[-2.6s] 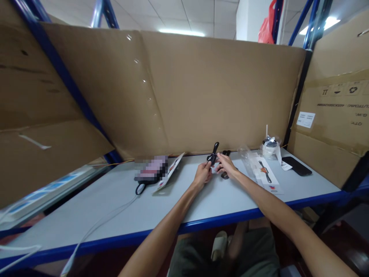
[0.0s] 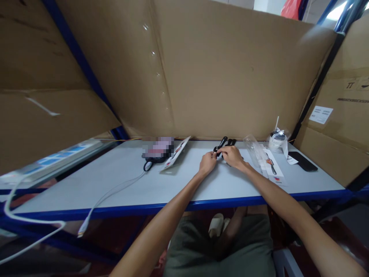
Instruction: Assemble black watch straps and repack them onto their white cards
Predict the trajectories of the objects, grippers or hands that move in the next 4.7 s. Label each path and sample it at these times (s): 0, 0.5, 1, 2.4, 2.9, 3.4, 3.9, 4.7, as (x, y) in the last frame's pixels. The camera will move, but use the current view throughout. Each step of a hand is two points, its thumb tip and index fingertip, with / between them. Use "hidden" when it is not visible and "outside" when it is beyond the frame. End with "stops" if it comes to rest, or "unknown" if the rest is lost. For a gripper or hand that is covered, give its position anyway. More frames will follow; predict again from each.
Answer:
right hand: (223, 152)/(214, 152) (223, 152)/(216, 150) (224, 152)/(216, 150) (223, 153)/(216, 154) (222, 152)/(221, 149) (224, 151)/(222, 151) (227, 149)/(226, 146) (241, 154)/(240, 154)

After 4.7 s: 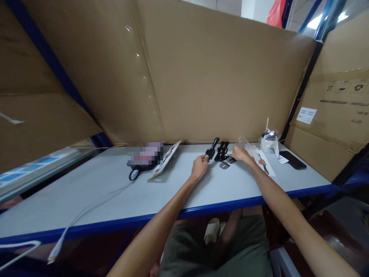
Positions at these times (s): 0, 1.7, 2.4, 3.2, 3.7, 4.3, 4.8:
black watch strap: (210, 153) (210, 151) (217, 157) (202, 153) (204, 156) (204, 158) (206, 155)
left hand: (207, 155)/(209, 162) (210, 154)/(208, 160) (216, 157)/(215, 166) (201, 159)/(198, 160) (203, 161)/(200, 162) (204, 162)/(199, 164) (203, 163)/(205, 158)
right hand: (234, 156)/(233, 156) (230, 155)/(232, 154) (215, 152)/(216, 151) (230, 150)/(232, 148) (230, 155)/(228, 154) (230, 151)/(229, 152) unknown

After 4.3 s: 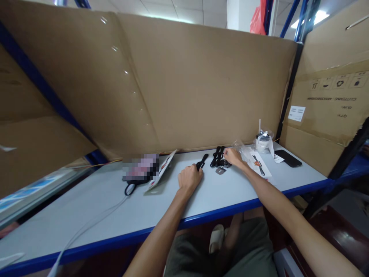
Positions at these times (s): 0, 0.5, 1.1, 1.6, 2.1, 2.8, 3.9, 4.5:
black watch strap: (200, 165) (204, 161) (210, 156) stops
white card with watch picture: (161, 171) (161, 171) (161, 171) (161, 171) (161, 171) (175, 159) (189, 161) (184, 161)
left hand: (199, 169)/(196, 172) (199, 170)/(201, 165) (207, 162)/(210, 161) (208, 161)/(210, 158) (186, 154)/(187, 153) (173, 165)/(172, 167) (191, 157)/(194, 157) (170, 152)/(185, 149)

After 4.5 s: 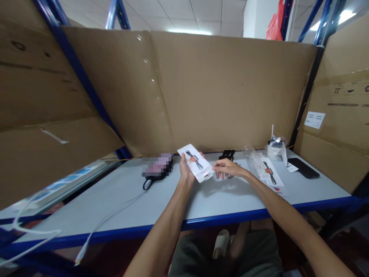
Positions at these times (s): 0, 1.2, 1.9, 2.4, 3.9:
black watch strap: hidden hidden hidden (196, 156) (194, 165)
white card with watch picture: (195, 162) (194, 162) (196, 164) (209, 176) (275, 176)
clear plastic blister tray: (201, 174) (198, 168) (193, 164) (198, 159) (195, 164)
left hand: (184, 153)/(198, 150) (180, 158)/(194, 153) (186, 159)/(199, 155) (188, 159)/(200, 158) (182, 162)/(195, 160)
right hand: (211, 170)/(214, 172) (210, 170)/(209, 164) (209, 174)/(206, 176) (224, 198)/(220, 197) (287, 195)/(277, 183)

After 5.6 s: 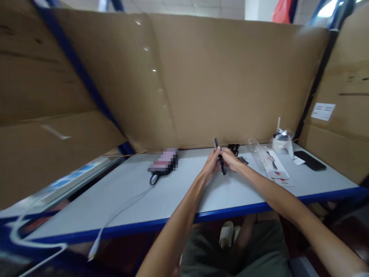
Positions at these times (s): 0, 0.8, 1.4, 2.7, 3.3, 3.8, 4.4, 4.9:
black watch strap: (220, 156) (233, 154) (231, 149) (227, 148) (228, 148) (227, 147) (222, 148) (230, 149)
clear plastic blister tray: (218, 158) (207, 161) (201, 160) stops
left hand: (221, 147)/(223, 150) (201, 151)/(198, 151) (229, 151)/(226, 153) unknown
right hand: (215, 149)/(217, 155) (231, 145)/(229, 150) (232, 141)/(229, 144) (222, 143)/(226, 150) (222, 142)/(227, 151) (225, 139)/(227, 148) (222, 151)/(223, 154) (230, 155)/(234, 157)

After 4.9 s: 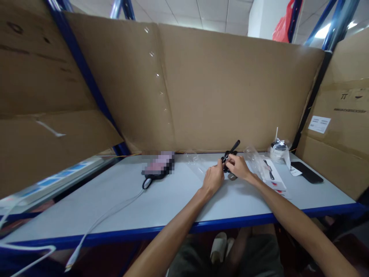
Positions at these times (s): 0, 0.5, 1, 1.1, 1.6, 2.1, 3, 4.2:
black watch strap: (227, 156) (227, 157) (228, 158) (227, 160) (224, 162) stops
right hand: (227, 162)/(230, 165) (228, 161)/(230, 164) (229, 160)/(228, 164) (227, 163)/(226, 166) (222, 157)/(224, 167) (224, 165)/(219, 165) (227, 163)/(219, 162) (225, 162)/(225, 159)

